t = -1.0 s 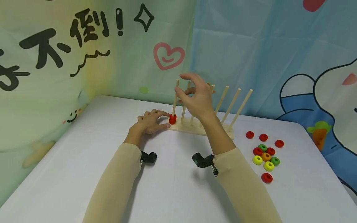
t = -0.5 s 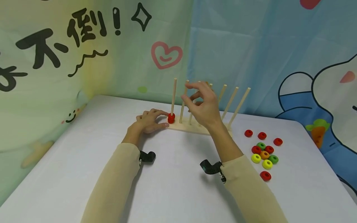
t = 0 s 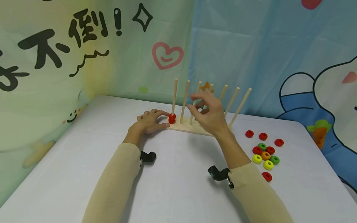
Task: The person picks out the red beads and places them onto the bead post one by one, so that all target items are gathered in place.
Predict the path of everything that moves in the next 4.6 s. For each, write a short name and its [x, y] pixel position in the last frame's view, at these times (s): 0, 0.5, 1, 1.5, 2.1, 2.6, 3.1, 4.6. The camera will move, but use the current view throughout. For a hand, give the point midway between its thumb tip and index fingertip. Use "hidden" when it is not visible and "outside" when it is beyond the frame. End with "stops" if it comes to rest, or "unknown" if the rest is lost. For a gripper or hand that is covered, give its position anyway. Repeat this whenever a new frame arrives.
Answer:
right hand: [193, 103] [200, 114] [211, 122] [227, 133] [244, 139] [257, 142] [257, 144] [267, 153]

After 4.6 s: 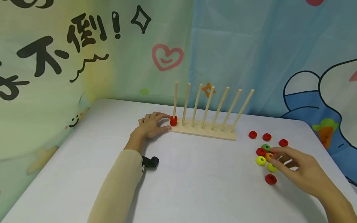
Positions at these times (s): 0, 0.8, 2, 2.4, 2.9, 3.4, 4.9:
red bead: [271, 179] [271, 179] [271, 180] [273, 179] [275, 179] [272, 174] [253, 157]
right hand: [270, 156] [271, 175] [269, 180] [270, 178] [269, 179] [266, 175] [250, 157]

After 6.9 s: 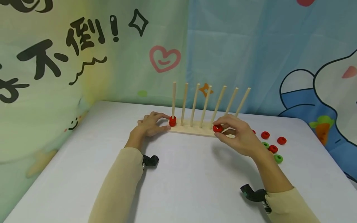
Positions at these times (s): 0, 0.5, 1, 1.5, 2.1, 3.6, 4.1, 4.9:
red bead: [218, 128] [210, 127] [204, 125] [200, 120] [194, 114] [177, 93] [175, 85] [175, 82]
right hand: [218, 130] [210, 128] [205, 127] [200, 122] [194, 116] [179, 95] [176, 86] [177, 84]

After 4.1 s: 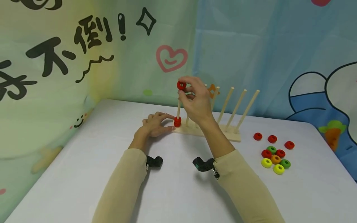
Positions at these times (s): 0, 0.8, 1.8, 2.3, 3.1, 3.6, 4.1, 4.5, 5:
red bead: [181, 85] [181, 82] [178, 116] stops
right hand: [183, 87] [183, 84] [188, 91] [200, 103] [216, 116] [232, 121] [242, 124] [250, 127] [259, 129]

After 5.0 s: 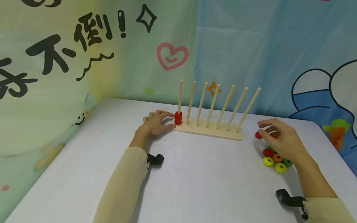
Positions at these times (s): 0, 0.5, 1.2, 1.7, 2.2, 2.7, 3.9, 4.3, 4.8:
red bead: [282, 153] [282, 153] [282, 153] [282, 153] [281, 152] [285, 146] [264, 134] [255, 131] [245, 128]
right hand: [261, 128] [269, 135] [279, 146] [281, 150] [282, 150] [281, 143] [264, 134] [254, 131] [244, 128]

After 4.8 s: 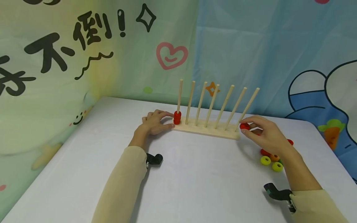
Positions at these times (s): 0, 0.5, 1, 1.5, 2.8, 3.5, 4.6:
red bead: [244, 127] [232, 125] [218, 123] [206, 122] [189, 112] [183, 98] [182, 81]
right hand: [243, 127] [230, 125] [218, 124] [206, 122] [191, 114] [186, 100] [185, 83]

